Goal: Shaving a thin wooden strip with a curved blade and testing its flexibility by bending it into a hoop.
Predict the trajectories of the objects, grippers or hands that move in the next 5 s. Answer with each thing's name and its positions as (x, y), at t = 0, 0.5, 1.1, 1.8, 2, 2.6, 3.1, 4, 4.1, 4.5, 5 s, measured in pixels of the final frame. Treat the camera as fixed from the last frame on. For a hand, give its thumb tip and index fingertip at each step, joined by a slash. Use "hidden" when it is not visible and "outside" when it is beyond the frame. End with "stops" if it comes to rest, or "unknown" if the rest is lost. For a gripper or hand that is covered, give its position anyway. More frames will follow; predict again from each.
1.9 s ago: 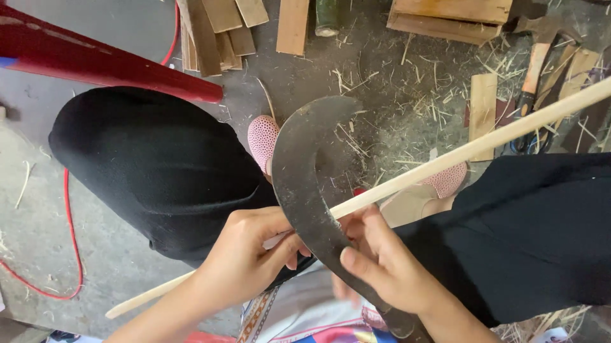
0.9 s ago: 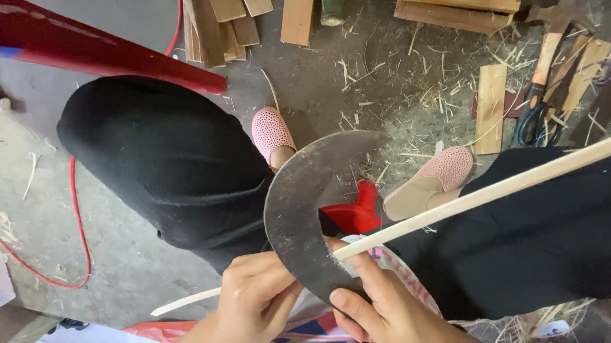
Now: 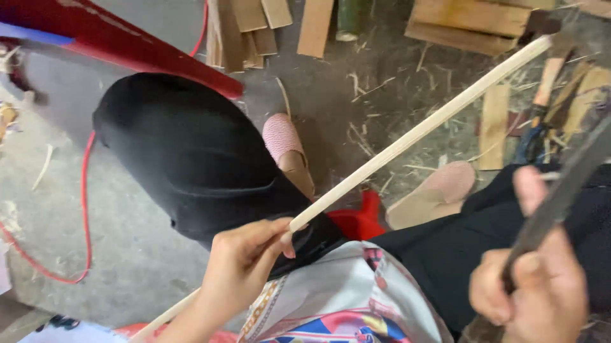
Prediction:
curved sickle blade: (563, 191) (326, 193) (321, 184) (405, 160) (380, 163) (358, 165) (335, 173) (450, 153) (568, 133) (379, 188) (362, 171)
thin wooden strip: (339, 192) (389, 192) (387, 191) (358, 160) (362, 159) (396, 164) (389, 174) (354, 212) (351, 211) (368, 167) (405, 170)
left hand: (286, 245)/(301, 230) (322, 232)/(332, 228) (314, 229)/(321, 223) (305, 201)/(311, 195) (306, 204)/(313, 197) (336, 206)/(342, 191) (330, 209)/(336, 204) (309, 247)/(322, 235) (294, 248)/(306, 238) (322, 207)/(333, 195) (324, 220)/(335, 219)
right hand: (528, 259)/(526, 180) (355, 261)/(352, 191) (349, 249)/(342, 183) (409, 217)/(402, 166) (390, 219)/(386, 169) (372, 217)/(360, 177) (352, 230)/(353, 168) (428, 229)/(439, 184) (521, 188)/(537, 135) (392, 255)/(392, 190) (372, 233)/(372, 177)

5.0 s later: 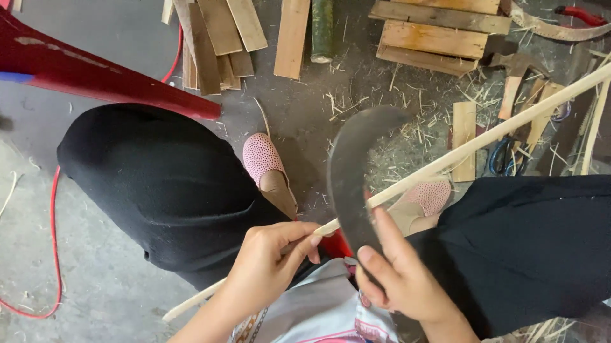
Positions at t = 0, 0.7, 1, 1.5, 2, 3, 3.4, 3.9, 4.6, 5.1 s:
curved sickle blade: (349, 192) (319, 212) (334, 201) (328, 207) (318, 209) (399, 186) (374, 177) (411, 172) (399, 179) (421, 180)
thin wooden strip: (391, 192) (382, 206) (396, 200) (389, 202) (391, 217) (358, 199) (367, 191) (374, 188) (346, 208) (321, 205)
left hand: (313, 243)/(324, 242) (296, 253)/(304, 254) (302, 258)/(313, 248) (302, 257)/(312, 250) (300, 265)/(311, 259) (292, 241)/(305, 236) (308, 226)/(317, 215) (311, 215)/(317, 224) (339, 216)/(349, 221) (327, 210)/(334, 214)
right hand: (361, 255)/(360, 198) (355, 276)/(347, 211) (350, 281)/(344, 215) (366, 273)/(360, 214) (358, 281)/(346, 218) (404, 246)/(400, 188) (385, 235)/(384, 182) (415, 231)/(415, 171) (407, 234)/(406, 175) (420, 239)/(430, 172)

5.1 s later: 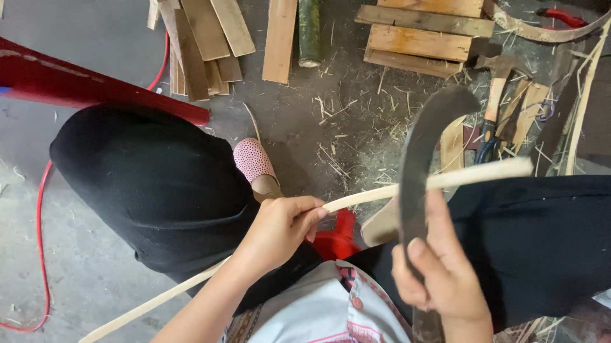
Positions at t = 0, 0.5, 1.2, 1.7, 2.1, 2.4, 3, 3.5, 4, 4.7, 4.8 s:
curved sickle blade: (412, 186) (329, 205) (335, 207) (330, 208) (310, 220) (316, 217) (391, 193) (312, 213) (363, 192) (508, 185) (455, 188)
thin wooden strip: (315, 212) (356, 212) (334, 233) (327, 240) (350, 236) (353, 236) (343, 226) (384, 208) (338, 225) (322, 212) (321, 213)
left hand: (321, 217)/(328, 219) (319, 239)/(323, 249) (319, 253)/(328, 245) (297, 267)/(305, 262) (303, 263)/(312, 255) (299, 268)/(309, 263) (309, 250)/(317, 245) (302, 249)/(305, 248) (290, 260)/(295, 262) (274, 247)/(283, 253) (279, 245)/(287, 253)
right hand: (413, 245)/(422, 178) (349, 264)/(348, 201) (355, 272)/(351, 212) (360, 279)/(358, 214) (357, 287)/(360, 224) (365, 286)/(365, 214) (405, 256)/(404, 194) (353, 274)/(348, 211) (378, 258)/(380, 199) (499, 232)/(485, 170) (455, 238)/(442, 178)

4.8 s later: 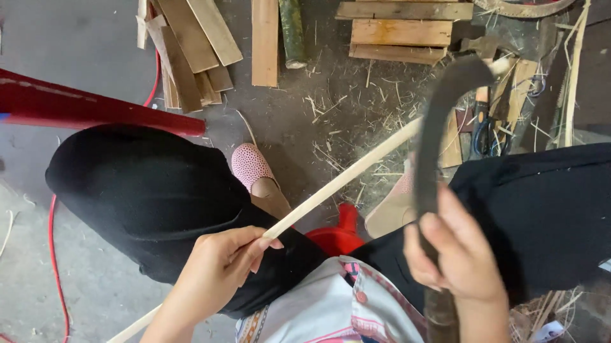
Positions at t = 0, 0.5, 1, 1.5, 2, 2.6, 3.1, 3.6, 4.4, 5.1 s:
curved sickle blade: (427, 167) (384, 160) (361, 175) (307, 202) (485, 141) (306, 205) (364, 168) (352, 207) (337, 191) (439, 154)
thin wooden strip: (305, 208) (307, 210) (326, 203) (321, 222) (268, 254) (293, 225) (275, 244) (273, 228) (287, 237) (256, 251)
left hand: (267, 244)/(276, 251) (295, 226)/(293, 183) (323, 210)/(331, 225) (308, 240)/(305, 246) (273, 263)/(275, 265) (296, 234)/(304, 232) (299, 242)/(301, 243) (298, 224)/(303, 234) (320, 225)/(327, 223) (292, 245)/(304, 233)
right hand: (430, 216)/(415, 159) (392, 208)/(387, 157) (372, 233)/(374, 168) (335, 263)/(332, 196) (469, 189)/(469, 177) (338, 268)/(329, 207) (388, 235)/(380, 186) (373, 270)/(367, 216) (356, 248)/(348, 197) (425, 209)/(423, 201)

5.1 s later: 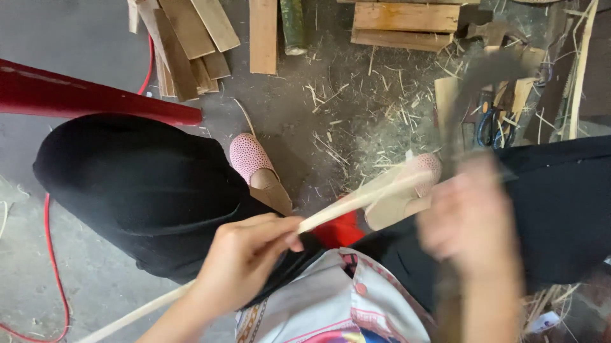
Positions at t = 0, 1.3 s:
curved sickle blade: (451, 152) (423, 169)
thin wooden strip: (258, 250) (241, 262)
left hand: (295, 244)/(308, 231) (289, 257)/(300, 249)
right hand: (433, 209)/(431, 201) (410, 238)/(414, 221)

